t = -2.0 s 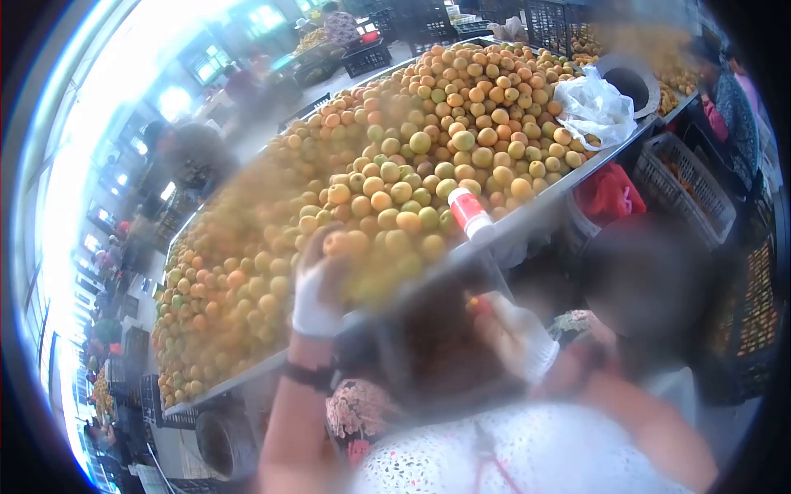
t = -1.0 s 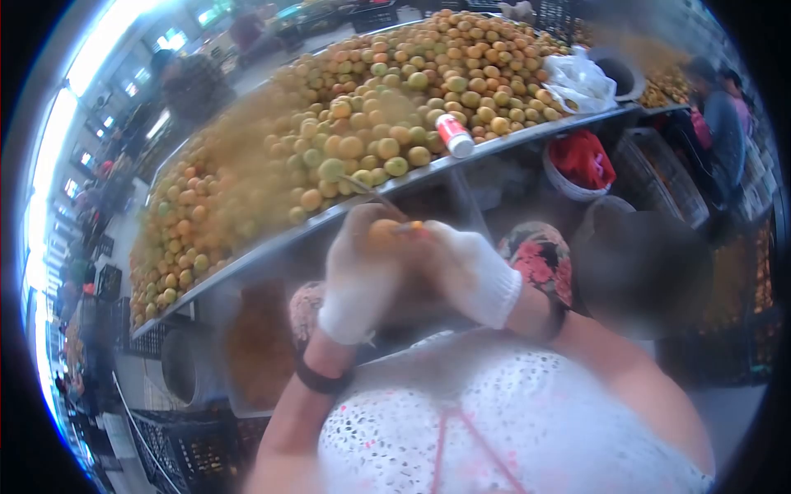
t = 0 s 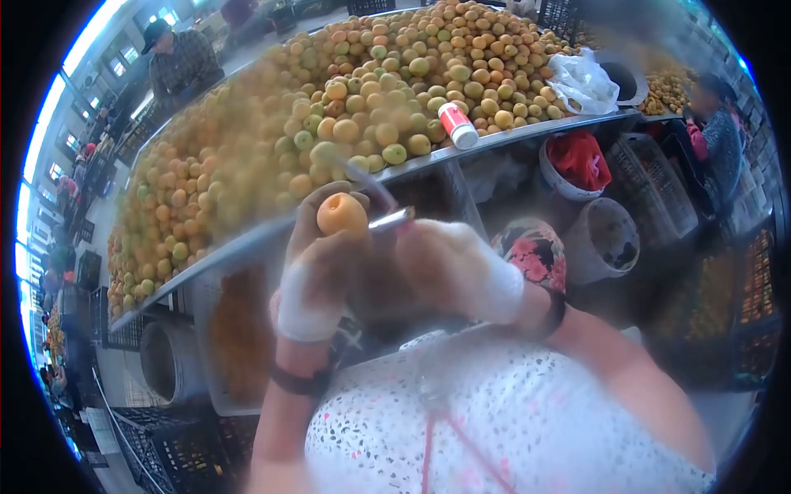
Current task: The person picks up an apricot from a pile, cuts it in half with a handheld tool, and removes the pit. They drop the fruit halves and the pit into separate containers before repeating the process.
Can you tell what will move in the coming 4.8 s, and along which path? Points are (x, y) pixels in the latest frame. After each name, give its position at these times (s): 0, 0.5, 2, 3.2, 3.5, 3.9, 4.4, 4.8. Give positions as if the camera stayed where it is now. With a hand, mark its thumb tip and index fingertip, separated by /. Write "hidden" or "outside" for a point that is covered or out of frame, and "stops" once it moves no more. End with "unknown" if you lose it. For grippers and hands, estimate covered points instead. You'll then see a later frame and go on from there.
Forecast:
red-handled curved pitting knife: (394, 219) (405, 252) (400, 223) (457, 254) (538, 288) (452, 313) (380, 471) (394, 312)
orange apricot: (342, 216) (352, 228) (381, 186) (423, 216) (392, 278) (422, 429) (363, 475) (383, 396)
left hand: (351, 234)/(354, 191) (353, 244)/(348, 191) (358, 185)/(395, 182) (401, 226)/(431, 206) (390, 282)/(412, 252) outside/(420, 392) outside/(381, 400) (368, 456)/(380, 317)
right hand: (405, 234)/(398, 270) (412, 273)/(410, 270) (399, 244)/(397, 245) (455, 275)/(448, 264) (532, 311)/(507, 299) (453, 378)/(429, 322) (377, 489)/(379, 458) (388, 386)/(360, 312)

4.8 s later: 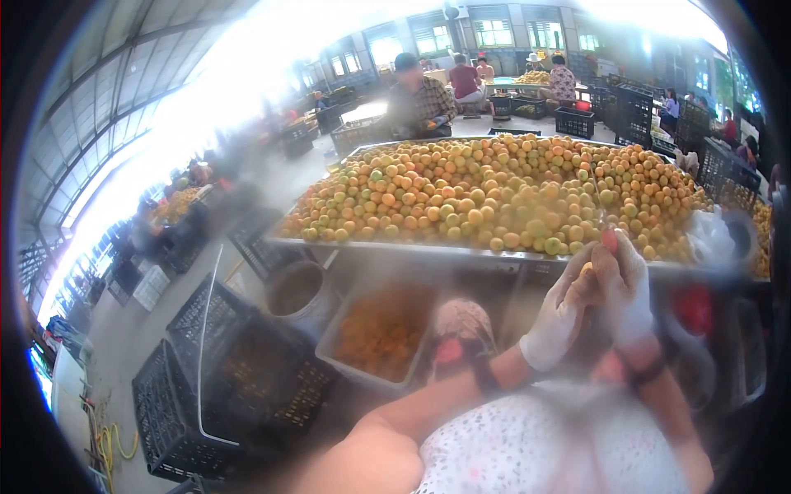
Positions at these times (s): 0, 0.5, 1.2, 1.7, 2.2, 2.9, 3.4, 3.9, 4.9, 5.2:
red-handled curved pitting knife: (607, 232) (579, 231) (580, 231) (562, 254) (596, 241) (626, 277) (627, 285) (621, 292) (633, 283) (618, 298)
orange apricot: (590, 269) (566, 273) (540, 276) (547, 268) (522, 279) (536, 285) (540, 285) (548, 281) stops
left hand: (588, 269)/(597, 243) (561, 261)/(595, 246) (525, 250)/(550, 255) (546, 254)/(561, 257) (511, 253)/(527, 267) (515, 255)/(544, 269) (522, 251)/(538, 270) (547, 272)/(551, 261) (528, 256)/(545, 273) (546, 273)/(549, 266)
right hand: (598, 256)/(593, 239) (577, 254)/(581, 245) (565, 247)/(574, 248) (557, 275)/(564, 258) (585, 263)/(580, 256) (586, 283)/(579, 273) (582, 262)/(577, 269) (572, 267)/(568, 277) (589, 259)/(577, 270) (575, 268)/(572, 277)

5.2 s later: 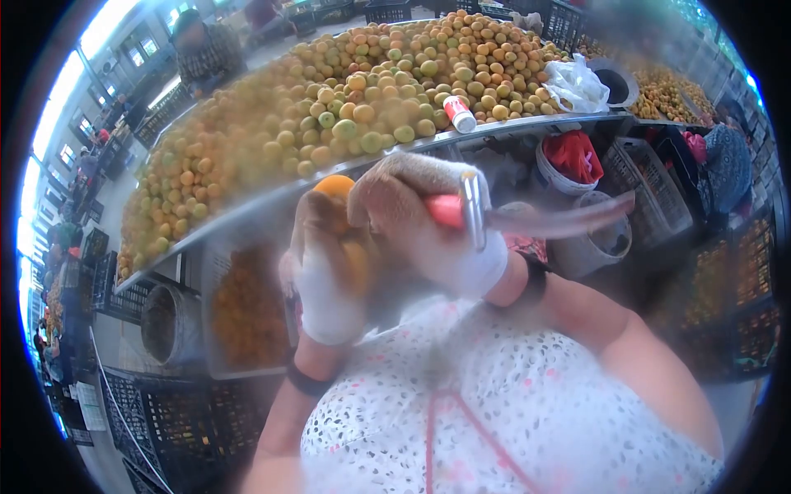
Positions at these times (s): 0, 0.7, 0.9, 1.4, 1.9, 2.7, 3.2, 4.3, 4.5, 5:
red-handled curved pitting knife: (470, 214) (494, 187) (488, 188) (473, 200) (497, 141) (425, 173) (407, 202) (406, 166) (401, 174) (450, 160)
orange apricot: (345, 222) (347, 221) (348, 222) (345, 216) (355, 225) (361, 224) (371, 202) hidden hidden hidden
left hand: (329, 211)/(340, 191) (308, 184)/(349, 195) (309, 188)/(351, 201) (306, 191)/(345, 179) (322, 186)/(367, 192) (324, 184)/(387, 175) (361, 194)/(366, 187) (205, 343)/(211, 346) (213, 339)/(220, 342) (185, 303)/(194, 301)
right hand: (359, 195)/(366, 206) (378, 185)/(372, 187) (372, 186)/(368, 185) (363, 177)/(365, 200) (414, 124)/(420, 184) (420, 132)/(415, 155) (388, 186)/(389, 169) (399, 185)/(405, 191) (403, 186)/(403, 185) (443, 174)/(444, 172)

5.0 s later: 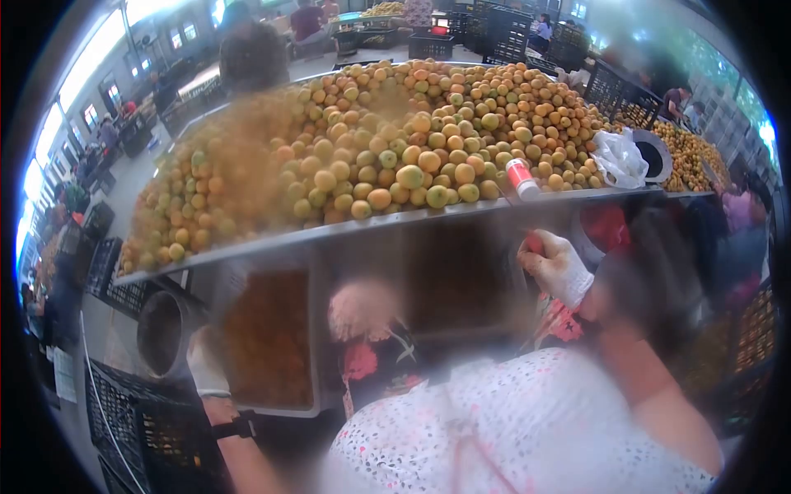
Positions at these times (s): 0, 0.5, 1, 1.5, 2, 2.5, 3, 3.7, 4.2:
red-handled curved pitting knife: (533, 241) (573, 218) (558, 175) (543, 171) (546, 214) (529, 221) (538, 222) (554, 212) (530, 241)
yellow apricot: hidden hidden hidden (441, 114) (468, 170) (508, 209) (508, 225) (526, 220) (548, 212)
left hand: (201, 330)/(210, 329) (286, 120)/(292, 119) (406, 115)/(395, 106) (444, 122)/(441, 107) (479, 186)/(471, 162) (522, 236)/(510, 191) (512, 252)/(512, 202) (532, 237)/(526, 202) (558, 227)/(542, 190)
right hand: (525, 254)/(524, 251) (563, 228)/(562, 227) (552, 191)/(553, 191) (541, 180)/(539, 179) (545, 222)/(542, 227) (534, 232)/(529, 233) (546, 237)/(534, 242) (565, 217)/(557, 253) (540, 255)/(521, 273)

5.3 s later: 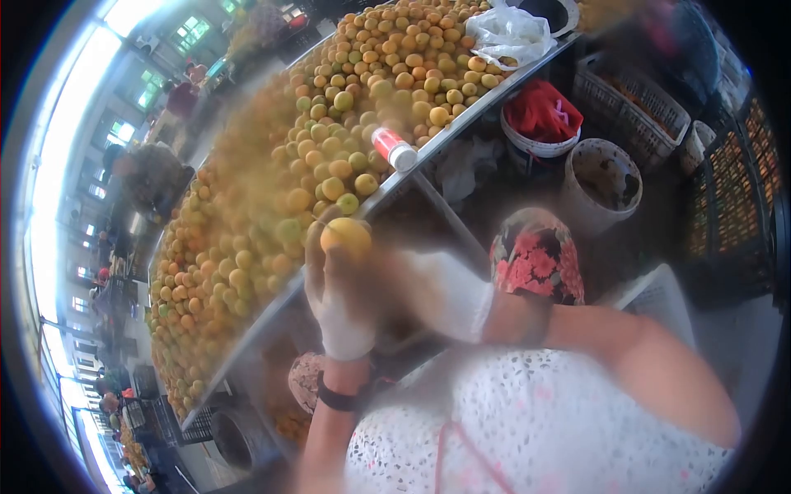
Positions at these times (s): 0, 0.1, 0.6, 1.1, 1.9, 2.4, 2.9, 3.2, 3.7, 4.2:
red-handled curved pitting knife: hidden hidden hidden (387, 242) (351, 246) (307, 250) (311, 264) (358, 236) (415, 272) (394, 317)
yellow apricot: (346, 240) (347, 248) (340, 242) (358, 233) (369, 288) (345, 301) (328, 311) (320, 316) (320, 315) (333, 317)
left hand: (322, 242)/(350, 215) (324, 242)/(341, 215) (306, 258)/(361, 232) (326, 240)/(370, 228) (383, 302)/(350, 241) (305, 296)/(351, 252) (314, 271)/(336, 248) (273, 305)/(312, 288) (274, 301)/(323, 286) (290, 311)/(318, 283)
right hand: (379, 272)/(381, 276) (377, 280)/(387, 281) (377, 283)/(377, 279) (383, 267)/(379, 258) (365, 255)/(368, 251) (316, 287)/(341, 269) (320, 289)/(328, 271) (346, 265)/(349, 268) (325, 293)/(335, 281) (347, 334)/(345, 319)

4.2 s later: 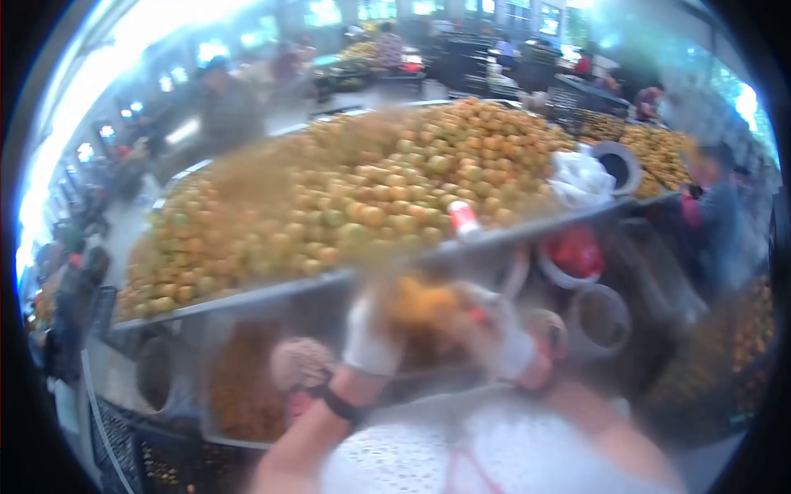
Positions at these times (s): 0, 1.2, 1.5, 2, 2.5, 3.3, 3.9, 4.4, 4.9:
red-handled curved pitting knife: (477, 315) (545, 309) (549, 311) (522, 284) (506, 280) (494, 297) (468, 279) (467, 267) (449, 273)
yellow apricot: (418, 303) (424, 313) (427, 321) (437, 320) (403, 294) (196, 354) hidden hidden hidden
left hand: (392, 281)/(416, 276) (430, 309)/(429, 272) (438, 315)/(441, 281) (452, 308)/(459, 278) (415, 279)/(410, 271) (206, 347)/(200, 345) (350, 192)/(341, 176) (306, 191)/(301, 186) (324, 235)/(325, 207)
right hand: (439, 313)/(435, 305) (481, 292)/(473, 294) (482, 298)/(472, 312) (503, 260)/(498, 293) (473, 264)/(466, 264) (466, 305)/(476, 304) (442, 284)/(444, 286) (444, 273)/(444, 279) (443, 280)/(448, 284)

